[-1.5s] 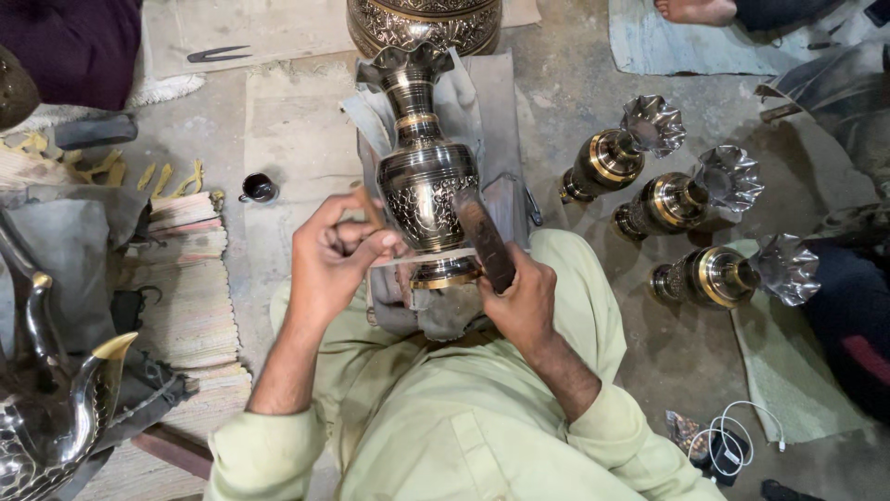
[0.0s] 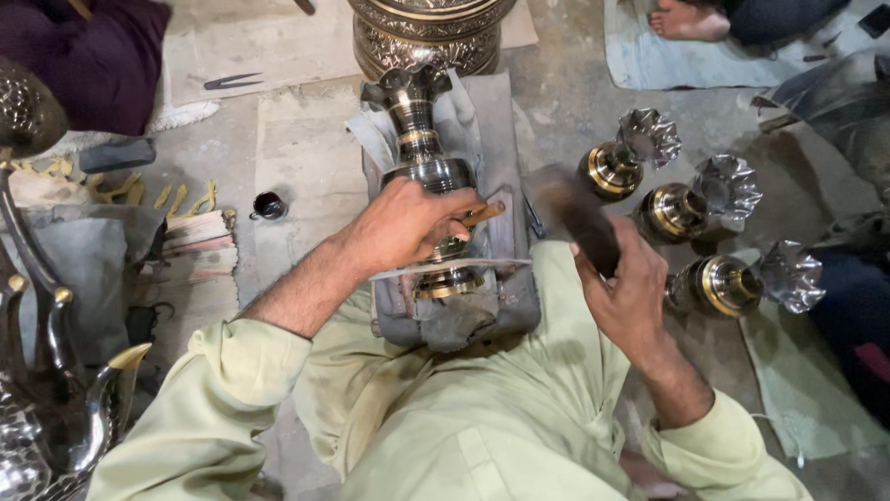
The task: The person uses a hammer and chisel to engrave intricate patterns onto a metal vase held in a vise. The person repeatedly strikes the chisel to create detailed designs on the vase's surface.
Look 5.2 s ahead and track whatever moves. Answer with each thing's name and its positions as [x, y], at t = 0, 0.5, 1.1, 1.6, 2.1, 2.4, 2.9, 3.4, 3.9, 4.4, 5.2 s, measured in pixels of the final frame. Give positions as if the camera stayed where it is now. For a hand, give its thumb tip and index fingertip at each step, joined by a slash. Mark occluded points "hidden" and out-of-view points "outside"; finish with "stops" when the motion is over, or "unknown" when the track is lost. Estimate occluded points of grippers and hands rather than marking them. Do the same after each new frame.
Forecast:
dark wooden mallet bar: [581, 225] [560, 229] [562, 228] [568, 233] [576, 250] [509, 251] [490, 239] [522, 195] [549, 142] [584, 114] [580, 117]
small engraving chisel: [477, 217] [474, 217] [473, 217] [475, 227] [460, 233] [392, 240] [413, 246] [401, 236] [398, 247] [397, 237] [403, 240]
partly engraved metal vase: [427, 174] [427, 174] [427, 174] [427, 174] [427, 174] [421, 191] [415, 190] [387, 208] stops
left hand: [441, 229]/[474, 206] [449, 227]/[478, 204] [455, 229]/[477, 206] [450, 242]/[475, 215] [430, 241]/[464, 225] [414, 246]/[397, 233] [436, 257]/[420, 242] [430, 230]/[402, 226] [418, 230]/[400, 223] [424, 224]/[401, 240] [426, 225]/[405, 238]
right hand: [574, 248]/[596, 217] [584, 262]/[589, 217] [589, 256]/[589, 219] [594, 263]/[595, 226] [565, 274]/[582, 247] [480, 305]/[498, 273] [484, 283]/[497, 262] [533, 244]/[536, 204] [506, 165]/[462, 145] [513, 148]/[493, 130] [523, 145]/[503, 134]

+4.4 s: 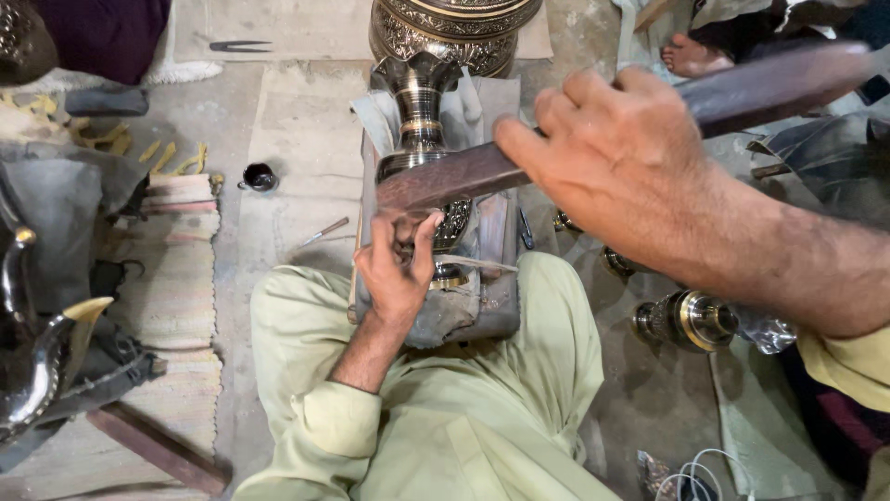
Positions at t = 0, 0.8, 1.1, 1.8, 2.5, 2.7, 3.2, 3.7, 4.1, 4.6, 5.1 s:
dark wooden mallet bar: [619, 128] [612, 132] [564, 141] [617, 132] [542, 132] [584, 120] [580, 134] [556, 121] [585, 122] [545, 102] [610, 115]
small engraving chisel: [403, 227] [408, 232] [413, 219] [412, 222] [403, 222] [398, 238] [375, 200] [425, 196] [427, 197] stops
left hand: [432, 219]/[408, 230] [433, 220]/[411, 230] [430, 222]/[409, 211] [433, 224]/[413, 211] [422, 220]/[400, 213] [427, 221]/[405, 225] [400, 205]/[370, 187] [438, 206]/[426, 175] [444, 209]/[426, 182] [445, 211]/[430, 177] [439, 210]/[433, 175]
right hand: [544, 151]/[527, 130] [552, 151]/[536, 136] [562, 162]/[534, 124] [566, 151]/[540, 126] [553, 143]/[525, 102] [512, 148]/[491, 128] [563, 162]/[532, 117] [564, 140]/[554, 93] [575, 144]/[553, 109] [560, 134]/[563, 94] [596, 139]/[576, 107]

